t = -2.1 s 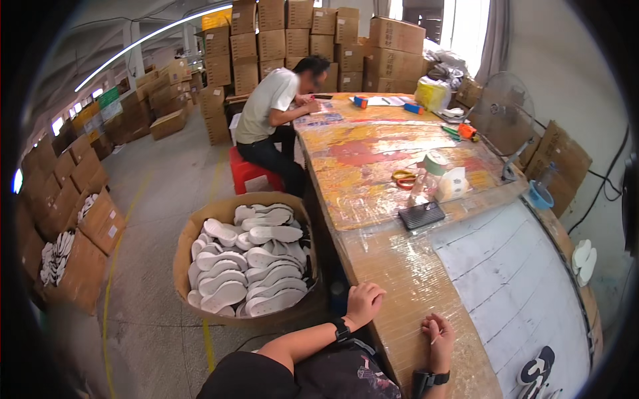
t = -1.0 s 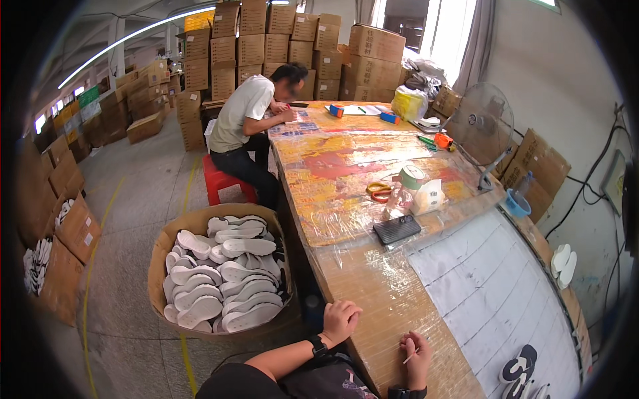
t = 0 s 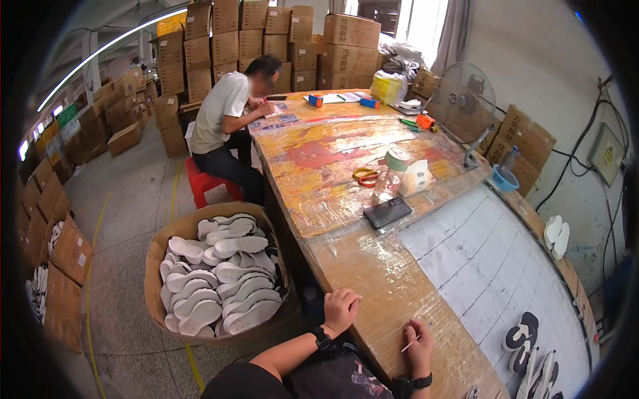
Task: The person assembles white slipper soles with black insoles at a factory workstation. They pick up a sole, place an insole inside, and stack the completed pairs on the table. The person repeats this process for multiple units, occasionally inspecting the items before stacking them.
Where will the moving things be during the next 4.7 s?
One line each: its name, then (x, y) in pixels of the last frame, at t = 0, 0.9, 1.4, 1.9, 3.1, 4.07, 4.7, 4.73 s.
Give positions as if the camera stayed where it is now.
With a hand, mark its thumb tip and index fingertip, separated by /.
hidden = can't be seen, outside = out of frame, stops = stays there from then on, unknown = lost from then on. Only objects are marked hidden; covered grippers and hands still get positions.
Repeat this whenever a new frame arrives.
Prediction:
thin brush with blue tip: (410, 344) (404, 344) (398, 340) (390, 334) hidden hidden hidden hidden
left hand: (357, 300)/(360, 299) (353, 300)/(356, 299) (344, 298)/(346, 297) (349, 295)/(349, 292) (352, 298)/(349, 293) unknown
right hand: (410, 328)/(411, 322) (405, 329)/(406, 323) (398, 327)/(399, 320) (397, 322)/(399, 313) (391, 320)/(393, 314) (416, 309)/(417, 304) (427, 311)/(428, 306) (427, 312)/(429, 307)

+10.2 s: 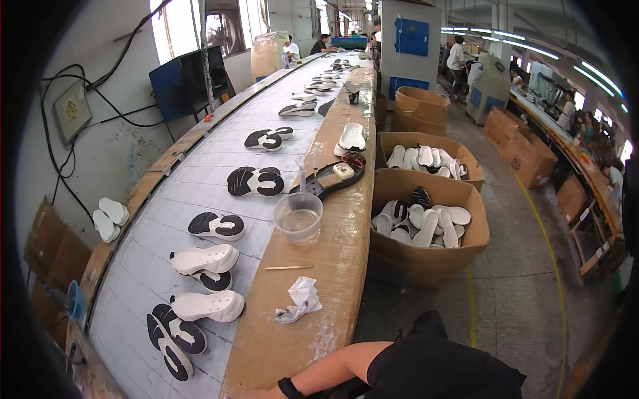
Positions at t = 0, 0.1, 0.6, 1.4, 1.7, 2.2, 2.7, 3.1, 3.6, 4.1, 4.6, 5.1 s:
thin brush with blue tip: hidden hidden (264, 392) hidden hidden (310, 343) (321, 366) (332, 388) (306, 360) (288, 336) (278, 339) (291, 339)
white sole with black tread: (169, 347) (169, 347) (169, 347) (170, 333) (221, 379) outside outside outside outside outside stops
white sole with black tread: (207, 305) (207, 305) (207, 305) (207, 305) (207, 305) (207, 305) (207, 305) (207, 305) (208, 309) (244, 366) (256, 376) (264, 368)
left hand: outside outside outside outside outside outside outside outside/(270, 393) outside (228, 395)/(187, 392) (235, 381)/(217, 376) (205, 364)/(192, 363)
right hand: outside outside outside (187, 334)/(181, 319) (252, 321)/(238, 334) (302, 360)/(272, 350) (284, 383)/(266, 376) outside (230, 301)/(223, 280) (289, 348)/(267, 350) (286, 363)/(264, 347) (305, 353)/(276, 352)

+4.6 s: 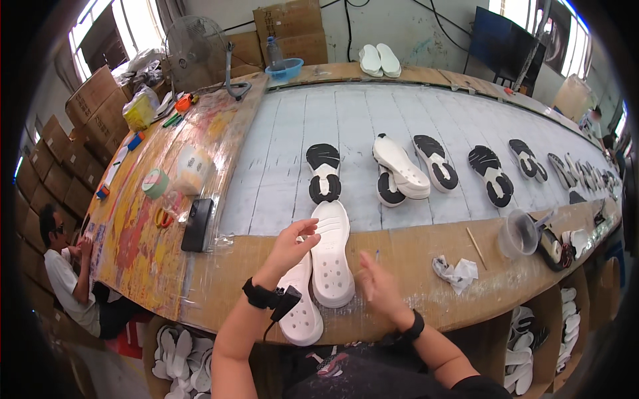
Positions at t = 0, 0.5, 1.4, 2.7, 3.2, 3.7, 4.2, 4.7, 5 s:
thin brush with blue tip: (376, 261) (381, 273) hidden hidden hidden hidden (397, 272) (427, 266) (444, 262)
white sole with black tread: (330, 253) (342, 258) (360, 256) (295, 279) (320, 308) stops
white sole with black tread: (323, 173) (323, 173) (323, 173) (307, 173) (324, 254) (313, 225) (308, 272) (314, 277) (328, 301)
white sole with black tread: (401, 166) (401, 166) (401, 166) (401, 166) (401, 166) (401, 166) (401, 166) (353, 175) (339, 251)
left hand: (319, 237)/(316, 221) (324, 208)/(316, 196) (326, 233)/(329, 211) (292, 311)/(280, 292) (246, 215)/(263, 203) (306, 257)/(287, 228) (285, 274)/(317, 272) (287, 281)/(280, 254) (244, 210)/(274, 198)
right hand: (355, 276)/(363, 253) (371, 289)/(364, 264) (377, 291)/(367, 288) (302, 212)/(303, 177) (395, 278)/(392, 240) (356, 268)/(349, 241) (365, 257)/(358, 234) (391, 204)/(383, 187) (404, 276)/(410, 256)

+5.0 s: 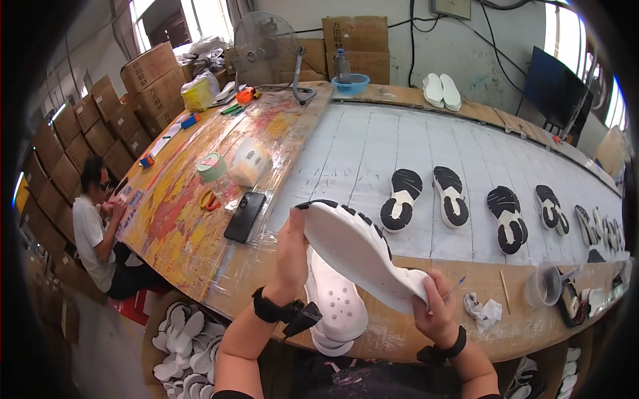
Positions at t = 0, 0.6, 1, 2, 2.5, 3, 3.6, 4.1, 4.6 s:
thin brush with blue tip: (452, 290) (427, 284) (415, 292) hidden hidden (417, 326) (443, 297) hidden hidden
white sole with black tread: (330, 307) (330, 307) (330, 307) (330, 307) (330, 307) (330, 307) (330, 307) (330, 307) (349, 305)
white sole with black tread: (335, 295) (335, 295) (335, 295) (335, 295) (335, 295) (335, 295) (335, 295) (371, 300) (369, 301)
white sole with black tread: (365, 257) (366, 225) (336, 262) (402, 318) (402, 318) (402, 318) (402, 318) (402, 318) (391, 300)
white sole with black tread: (401, 199) (401, 199) (401, 199) (389, 256) (394, 232) (352, 260) (412, 258) (412, 286) (414, 280)
left hand: (295, 210)/(320, 205) (356, 262)/(342, 227) (314, 247)/(354, 267) (313, 189)/(317, 175) (406, 274)/(369, 207) (325, 262)/(355, 256) (392, 303)/(367, 249) (367, 315)/(358, 288) (360, 331)/(337, 287)
right hand: (415, 296)/(424, 278) (395, 287)/(406, 255) (387, 272)/(378, 256) (452, 309)/(448, 258) (419, 280)/(398, 277) (380, 346)/(388, 301) (420, 304)/(431, 252) (432, 291)/(414, 278) (438, 294)/(412, 265)

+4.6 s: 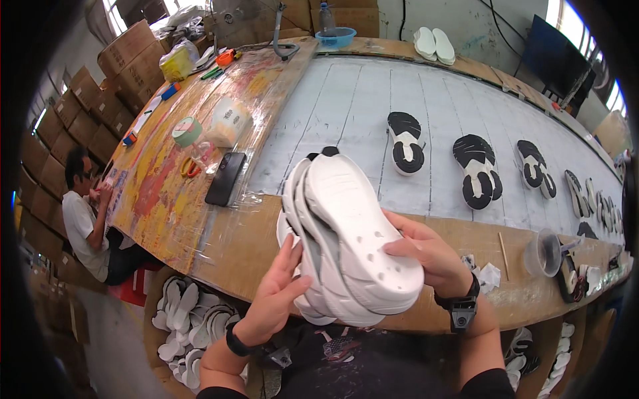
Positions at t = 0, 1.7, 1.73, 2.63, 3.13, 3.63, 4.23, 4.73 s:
thin brush with blue tip: hidden hidden hidden hidden (416, 210) (427, 254) hidden hidden
white sole with black tread: (298, 269) (383, 249) (385, 249) (394, 251) (402, 265) (401, 249) (402, 250) (421, 222)
white sole with black tread: (305, 254) (362, 251) (364, 251) (373, 249) (379, 270) (382, 257) (384, 257) (391, 228)
white sole with black tread: (318, 249) (342, 255) (344, 256) (354, 257) (358, 274) (364, 263) (366, 264) (360, 232)
white sole with black tread: (337, 249) (325, 259) (327, 260) (333, 263) (336, 281) (345, 266) (347, 267) (328, 235)
white sole with black tread: (359, 229) (305, 250) (307, 250) (314, 265) (316, 272) (325, 267) (326, 269) (300, 239)
left hand: (311, 280)/(293, 236) (306, 281)/(311, 247) (307, 282)/(311, 247) (309, 288)/(319, 274) (308, 299)/(323, 272) (316, 296)/(329, 283) (313, 277)/(316, 262) (321, 289)/(316, 246)
right hand: (385, 246)/(364, 214) (383, 261)/(386, 227) (385, 260)/(388, 227) (400, 244)/(394, 227) (418, 222)/(398, 205) (413, 230)/(409, 215) (415, 243)/(403, 243) (411, 270)/(409, 237)

